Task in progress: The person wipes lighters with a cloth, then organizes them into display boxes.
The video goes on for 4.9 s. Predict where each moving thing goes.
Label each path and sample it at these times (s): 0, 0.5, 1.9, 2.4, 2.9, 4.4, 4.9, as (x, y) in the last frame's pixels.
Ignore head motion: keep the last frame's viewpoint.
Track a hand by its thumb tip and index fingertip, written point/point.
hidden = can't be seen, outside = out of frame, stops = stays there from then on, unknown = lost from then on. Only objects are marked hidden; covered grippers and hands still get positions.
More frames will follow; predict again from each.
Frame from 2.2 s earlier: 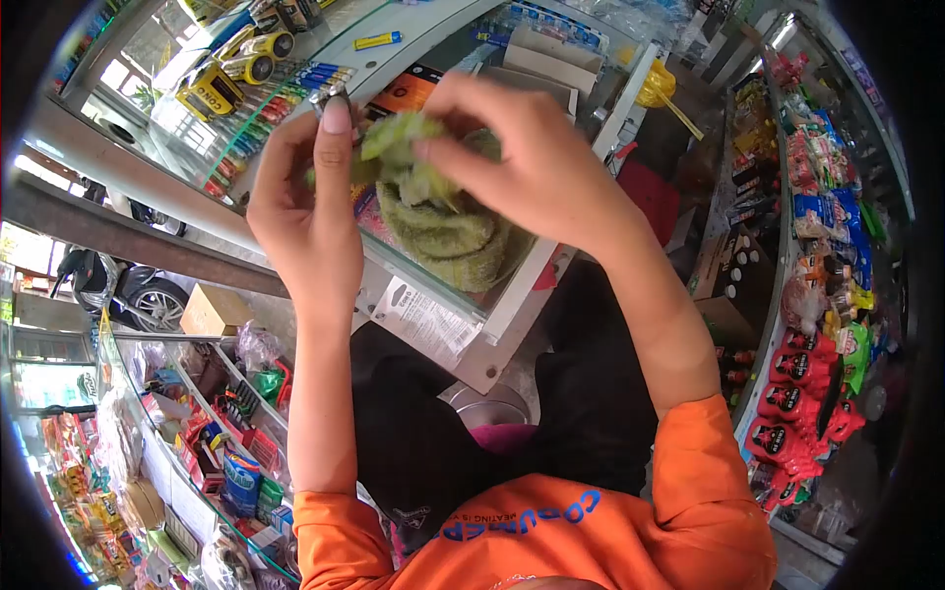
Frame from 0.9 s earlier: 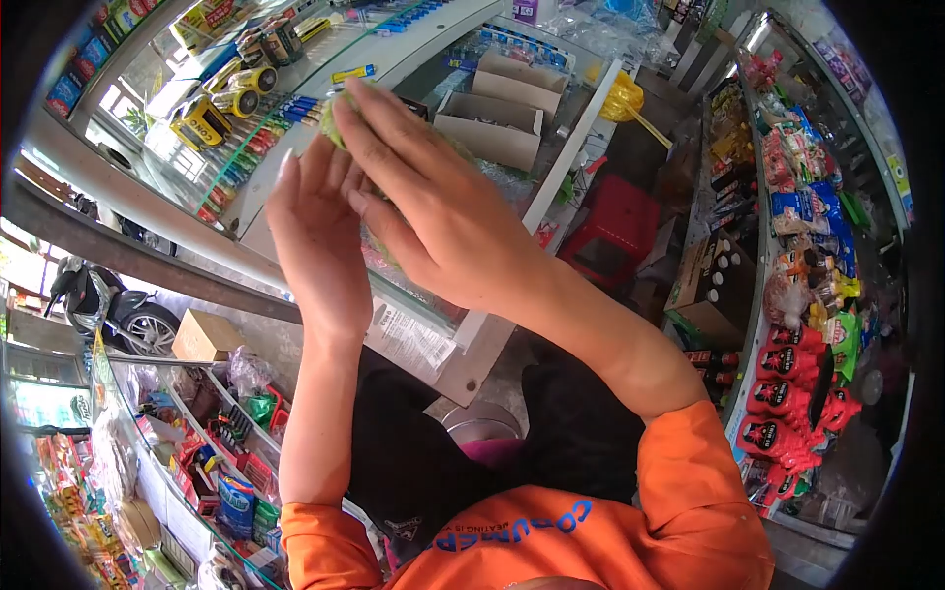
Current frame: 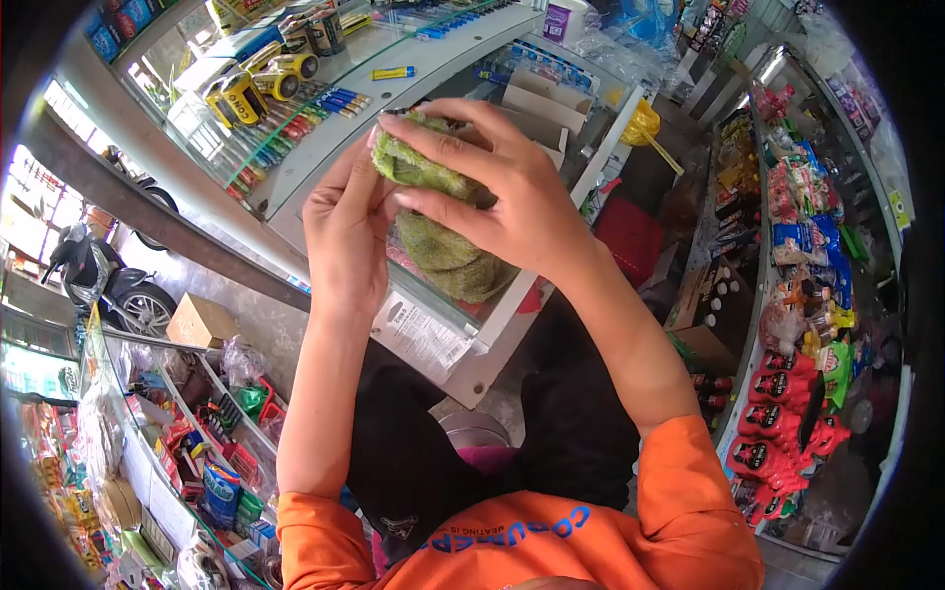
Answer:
small silver-black batteries: (395, 124) (406, 148) hidden (416, 140) (397, 162) hidden (422, 134)
left hand: (365, 146)/(389, 125) (372, 137)/(404, 126) (380, 134)/(421, 127) (362, 129)/(410, 120) (354, 137)/(392, 136) (396, 142)/(426, 124) (402, 143)/(432, 130)
right hand: (418, 179)/(393, 129) (446, 144)/(451, 117) (427, 169)/(433, 145) (460, 127)/(469, 116) (420, 157)/(434, 135) (435, 149)/(458, 135) (446, 147)/(465, 135)

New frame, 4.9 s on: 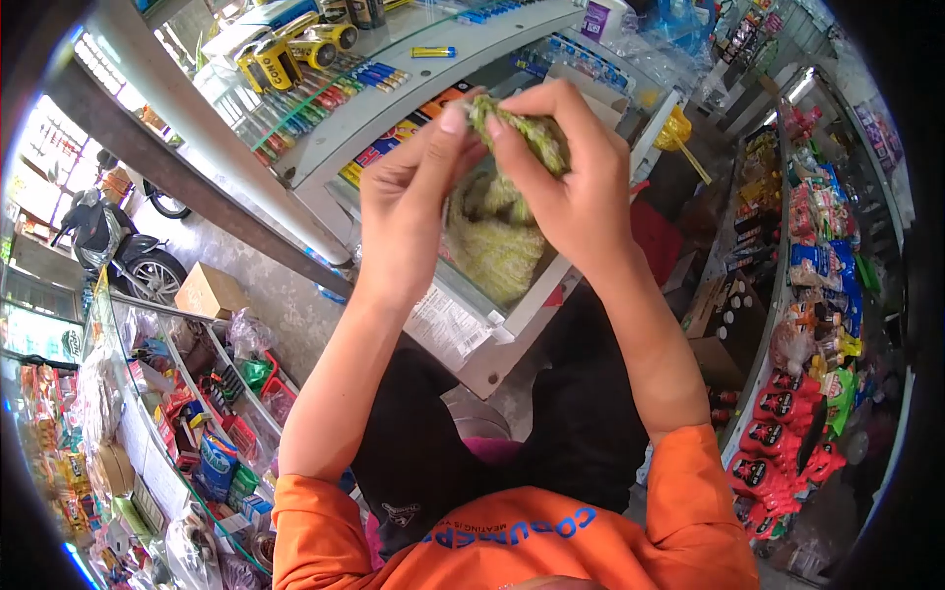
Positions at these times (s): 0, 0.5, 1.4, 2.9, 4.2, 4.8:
green cloth: (499, 206) (495, 229) (495, 229) (594, 142) (433, 271) (408, 260)
left hand: (448, 118)/(476, 110) (484, 133)/(459, 103) (471, 139)/(465, 112) (551, 4)/outside (424, 144)/(442, 136) (386, 150)/(426, 152)
right hand: (493, 127)/(514, 117) (490, 154)/(498, 111) (471, 226)/(485, 168) (604, 89)/(613, 86) (444, 189)/(446, 167) (419, 159)/(400, 136)

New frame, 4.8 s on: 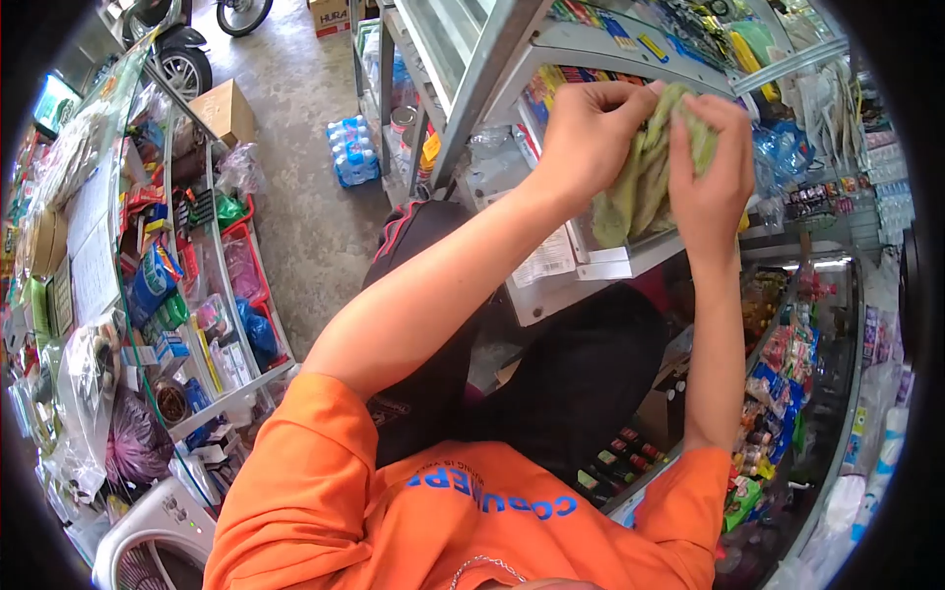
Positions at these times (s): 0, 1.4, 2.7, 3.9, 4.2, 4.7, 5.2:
green cloth: (647, 170) (687, 169) (694, 187) (673, 200) stops
small silver-black batteries: hidden hidden hidden (710, 137) (727, 173) hidden hidden
left hand: (658, 92)/(661, 114) (682, 113)/(681, 108) (662, 109)/(666, 109) (691, 132)/(680, 115) (685, 136)/(678, 117) (702, 161)/(699, 142) (691, 153)/(694, 138)
right hand: (676, 117)/(690, 100) (706, 127)/(729, 114) (705, 146)/(726, 132) (704, 150)/(711, 141) (722, 178)/(729, 168) (705, 49)/(706, 33) (693, 29)/(698, 18)

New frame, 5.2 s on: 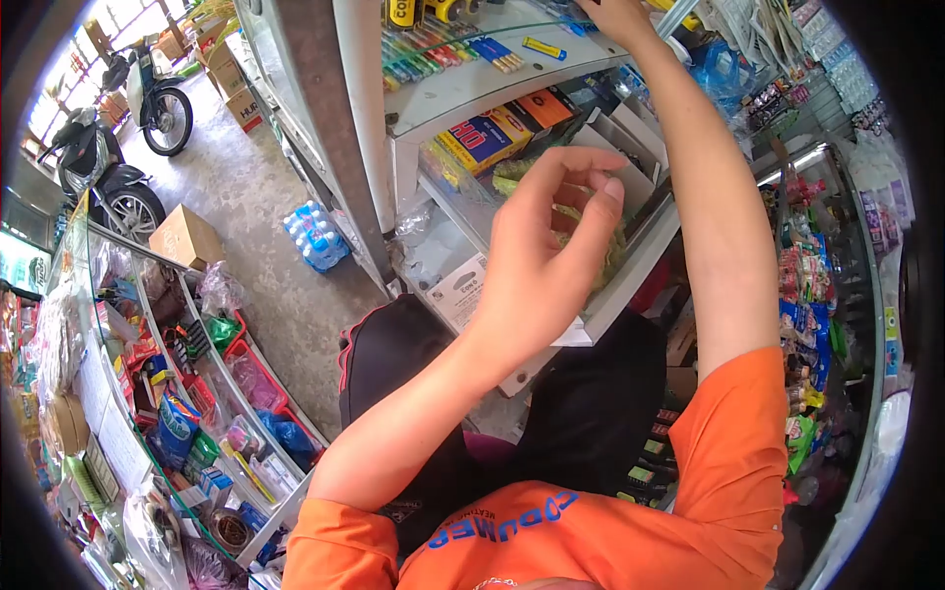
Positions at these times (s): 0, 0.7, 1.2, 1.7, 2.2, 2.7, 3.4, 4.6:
green cloth: (608, 248) (608, 248) (644, 257) (605, 308) (603, 258) (606, 275) hidden (662, 265)
small silver-black batteries: hidden (522, 139) (590, 142) hidden hidden hidden hidden hidden
left hand: (613, 193)/(614, 166) (517, 132)/(536, 131) (601, 169)/(568, 115) (562, 160)/(596, 130) (538, 140)/(592, 118) (551, 152)/(579, 124) (602, 181)/(580, 127) (612, 179)/(593, 155)
right hand: outside (560, 165)/(551, 137) (664, 181)/(668, 150) (622, 198)/(602, 118) (627, 199)/(601, 122) (617, 210)/(590, 136) (573, 187)/(592, 119) (579, 187)/(594, 123)

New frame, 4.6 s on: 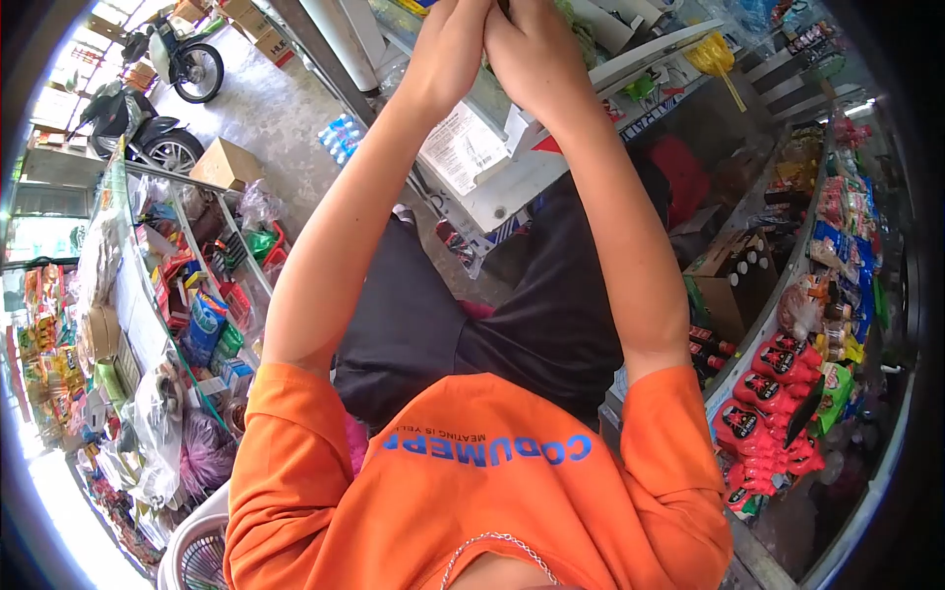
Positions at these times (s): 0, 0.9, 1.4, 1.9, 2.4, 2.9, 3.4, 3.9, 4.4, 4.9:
green cloth: (579, 32) outside outside outside outside outside outside outside outside outside
left hand: outside outside/(515, 8) outside outside outside outside outside outside outside outside
right hand: outside outside outside outside outside outside outside outside outside (520, 2)/outside

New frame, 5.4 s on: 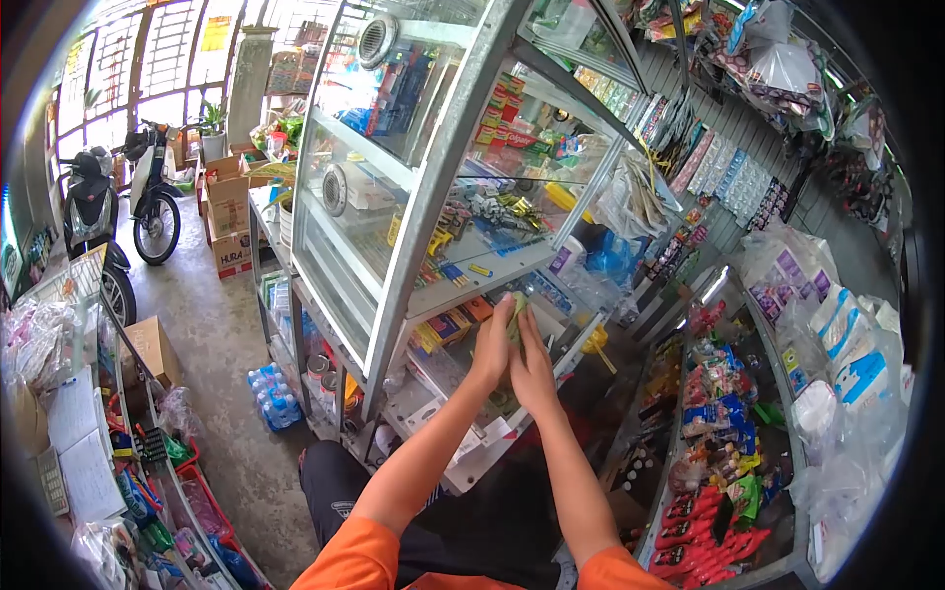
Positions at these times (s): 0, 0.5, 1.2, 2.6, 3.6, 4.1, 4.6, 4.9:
green cloth: (515, 327) (517, 330) (498, 344) (504, 373) stops
small silver-blue batteries: hidden hidden hidden hidden hidden (496, 231) (501, 272) (502, 319)
left hand: (501, 296)/(519, 311) (500, 296)/(519, 306) (506, 298)/(515, 308) (535, 330)/(529, 307) (497, 332)/(496, 325) stops
right hand: (509, 344)/(523, 309) (509, 342)/(530, 304) (505, 352)/(533, 312) (544, 334)/(547, 326) (491, 225)/(498, 212) (492, 233)/(495, 228) (508, 281)/(508, 276) (510, 323)/(509, 317)

